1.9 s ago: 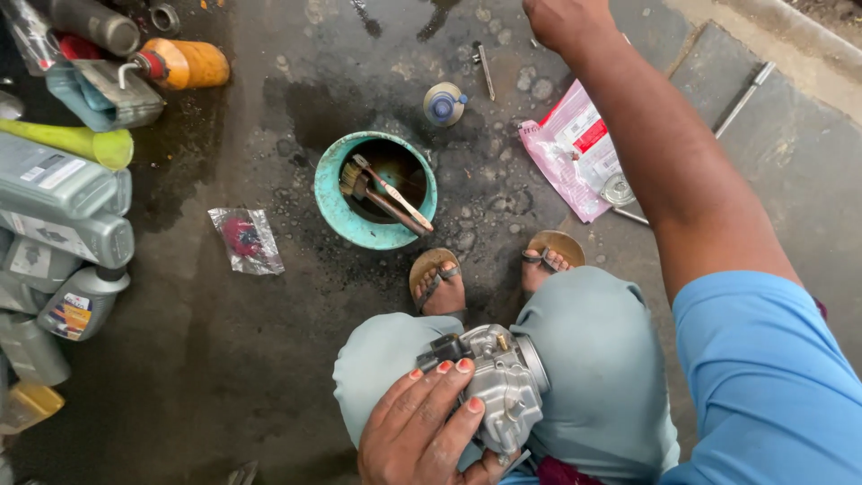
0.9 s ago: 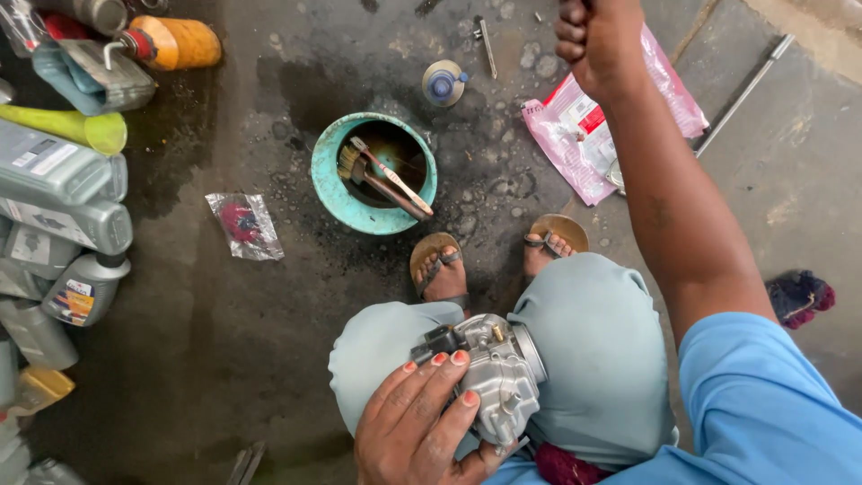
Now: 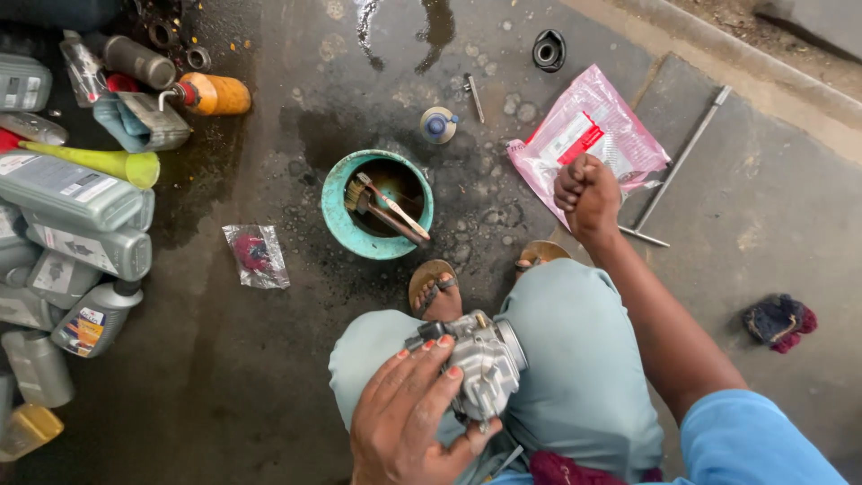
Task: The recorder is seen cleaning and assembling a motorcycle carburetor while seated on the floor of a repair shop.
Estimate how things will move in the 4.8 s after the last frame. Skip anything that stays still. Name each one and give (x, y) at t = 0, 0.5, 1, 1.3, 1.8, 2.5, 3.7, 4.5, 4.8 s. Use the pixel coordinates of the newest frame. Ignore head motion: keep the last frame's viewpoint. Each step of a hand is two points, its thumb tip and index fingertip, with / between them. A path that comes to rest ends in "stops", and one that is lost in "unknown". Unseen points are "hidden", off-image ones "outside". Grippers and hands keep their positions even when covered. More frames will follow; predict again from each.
silver metal carburetor: (478, 361) (477, 469) stops
green screwdriver handle: hidden outside outside outside outside (243, 475) outside outside outside
left hand: (489, 423)/(451, 366) outside/(382, 410) (456, 445)/(490, 455) outside outside/(329, 464) outside (345, 448)/(414, 452) (361, 458)/(411, 458) (378, 481)/(420, 473)
right hand: (584, 171)/(583, 179) (674, 262)/(656, 265) outside outside/(510, 481) outside/(535, 474) outside outside outside/(513, 480) outside/(488, 471)

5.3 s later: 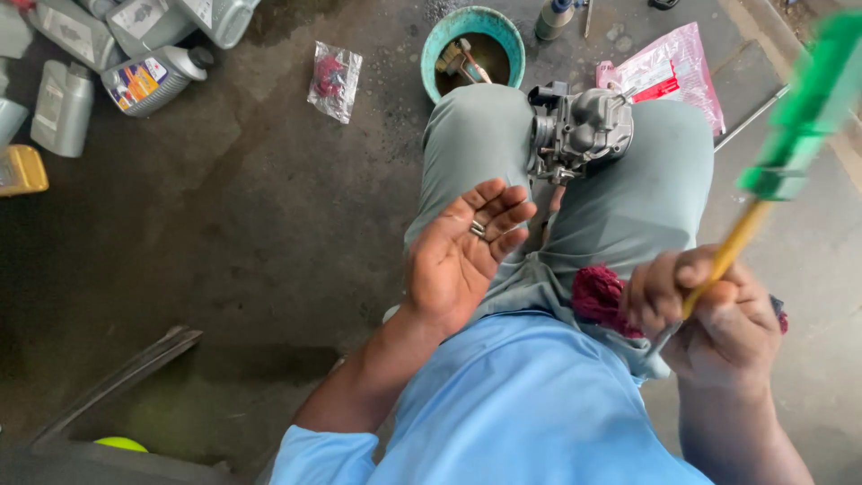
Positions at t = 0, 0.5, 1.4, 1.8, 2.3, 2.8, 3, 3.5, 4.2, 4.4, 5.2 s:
green screwdriver handle: (808, 108) (836, 365) (672, 274) (732, 256) (686, 250) (586, 263) (581, 283) (520, 264) (536, 37) (545, 81) (556, 90)
yellow-sleeved screwdriver shaft: (723, 256) (714, 311) hidden hidden hidden hidden hidden hidden (415, 109) (431, 120) hidden
bunch of small screws: (478, 230) (498, 226) hidden hidden hidden hidden hidden hidden hidden hidden hidden
small metal screw: hidden hidden (562, 245) (518, 201) (558, 261) hidden hidden hidden hidden hidden hidden
left hand: (458, 206)/(498, 187) (483, 214)/(510, 198) (549, 242)/(568, 234) (511, 207)/(519, 195) (542, 245)/(548, 247) (572, 285)/(578, 290) (574, 283)/(578, 293) (600, 296)/(594, 268) (542, 109)/(490, 81) (545, 123)/(476, 117) (568, 166)/(498, 132)
right hand: (699, 290)/(659, 283) (675, 294)/(669, 283) (613, 274)/(620, 260) (642, 261)/(649, 250) (636, 265)/(644, 251) (600, 290)/(602, 275) (599, 302)/(599, 288) (569, 320)/(573, 282) (624, 261)/(619, 244) (654, 226)/(655, 211) (628, 201)/(627, 184)

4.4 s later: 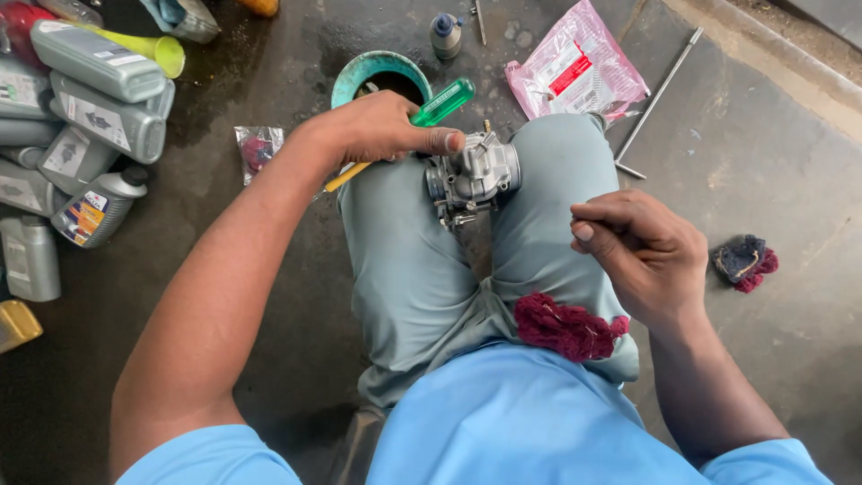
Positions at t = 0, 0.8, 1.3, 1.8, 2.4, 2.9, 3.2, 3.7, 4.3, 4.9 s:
green screwdriver handle: (443, 104) (448, 118) (447, 130) (451, 133) (448, 130) stops
left hand: (453, 148)/(394, 153) (475, 196)/(412, 168) (480, 206)/(416, 176) stops
right hand: (577, 228)/(574, 213) (550, 207)/(542, 192) (521, 215)/(518, 198) (513, 220)/(511, 199) (508, 209)/(515, 199) (509, 207)/(513, 194) (508, 211)/(516, 195) (509, 209)/(518, 193) (511, 205)/(512, 193) (507, 208)/(516, 205)

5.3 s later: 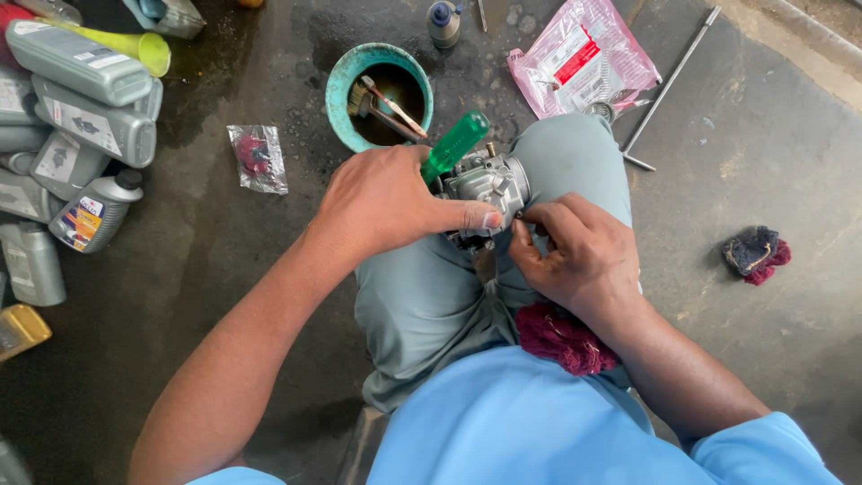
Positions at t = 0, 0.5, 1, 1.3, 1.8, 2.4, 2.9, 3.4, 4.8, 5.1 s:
silver metal carburetor: (482, 187) (484, 188) (493, 210) stops
green screwdriver handle: (454, 145) (456, 147) (361, 190) (414, 254) (750, 149) (816, 268) (808, 275) (804, 273) (804, 246) (800, 215)
yellow-sleeved screwdriver shaft: hidden hidden (417, 336) (487, 311) (685, 274) (729, 293) (721, 294) (718, 293) (711, 270) (710, 243)
left hand: (496, 227)/(431, 194) (498, 228)/(431, 191) (407, 234)/(454, 220) (371, 279)/(446, 243) (435, 276)/(450, 257) (439, 276)/(456, 265) (443, 238)/(443, 226) (453, 237)/(456, 208) (422, 216)/(414, 189) (407, 186)/(413, 174)
right hand: (519, 224)/(528, 221) (524, 229)/(535, 230) (530, 313)/(530, 282) (500, 345)/(474, 313) (692, 301)/(659, 301) (713, 321)/(680, 314) (700, 318)/(673, 314) (698, 314)/(673, 306) (691, 293)/(665, 284) (691, 265)/(668, 259)

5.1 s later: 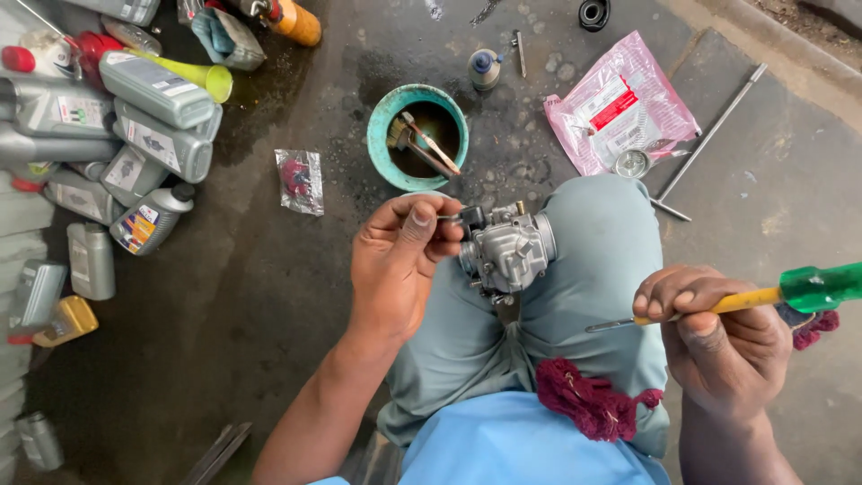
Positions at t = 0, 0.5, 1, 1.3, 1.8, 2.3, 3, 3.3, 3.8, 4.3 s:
green screwdriver handle: (823, 287) (833, 181) (672, 138) (718, 143) (849, 124) (825, 122) (836, 137) (841, 237) (773, 211) (742, 207)
yellow-sleeved screwdriver shaft: (727, 303) (756, 262) (635, 275) (650, 278) (750, 243) (746, 226) (753, 233) (714, 247) (634, 220) (597, 215)
small metal screw: (448, 218) (496, 253) (556, 298) (569, 303) (505, 213) hidden hidden hidden hidden hidden
left hand: (432, 219)/(439, 208) (477, 249)/(477, 223) (549, 310)/(512, 238) (563, 315)/(568, 294) (494, 221)/(499, 209) (519, 226)/(523, 218) (522, 218)/(524, 216) (518, 197)/(532, 180) (528, 285)/(466, 170) (527, 277)/(475, 180)
right hand: (705, 323)/(683, 314) (716, 281)/(716, 277) (577, 302)/(601, 277) (591, 304)/(623, 277) (734, 263)/(714, 263) (728, 248)/(709, 249) (748, 247)/(725, 234) (694, 255)/(692, 236) (606, 228)/(606, 196) (581, 218)/(573, 194)

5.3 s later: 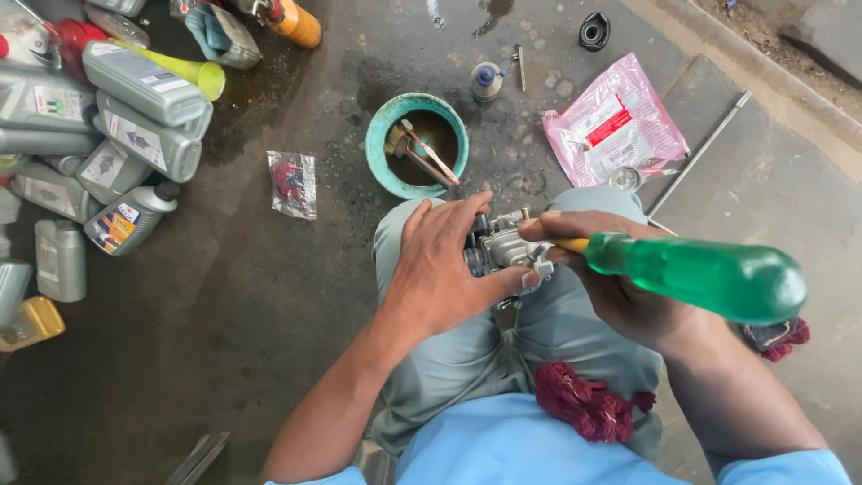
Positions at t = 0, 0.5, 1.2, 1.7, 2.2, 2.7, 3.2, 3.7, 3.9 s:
green screwdriver handle: (698, 273) (687, 290) (650, 293) (635, 280) (821, 317) (670, 269) (666, 262) (689, 266) (689, 261)
yellow-sleeved screwdriver shaft: (570, 244) (563, 245) (558, 257) (553, 255) (683, 308) (545, 276) (542, 272) (552, 272) (553, 270)
left hand: (533, 284)/(481, 191) (532, 283)/(480, 188) (533, 279)/(477, 185) (527, 274)/(476, 186) (491, 248)/(479, 189) (481, 249)/(497, 222) (481, 246)/(497, 222) (484, 252)/(497, 222) (488, 257)/(497, 222)
right hand: (556, 255)/(552, 211) (536, 267)/(540, 213) (550, 267)/(533, 233) (536, 267)/(532, 238) (615, 294)/(612, 282) (528, 279)/(512, 273) (527, 274)/(514, 267) (532, 271)/(522, 267) (529, 270)/(521, 265)

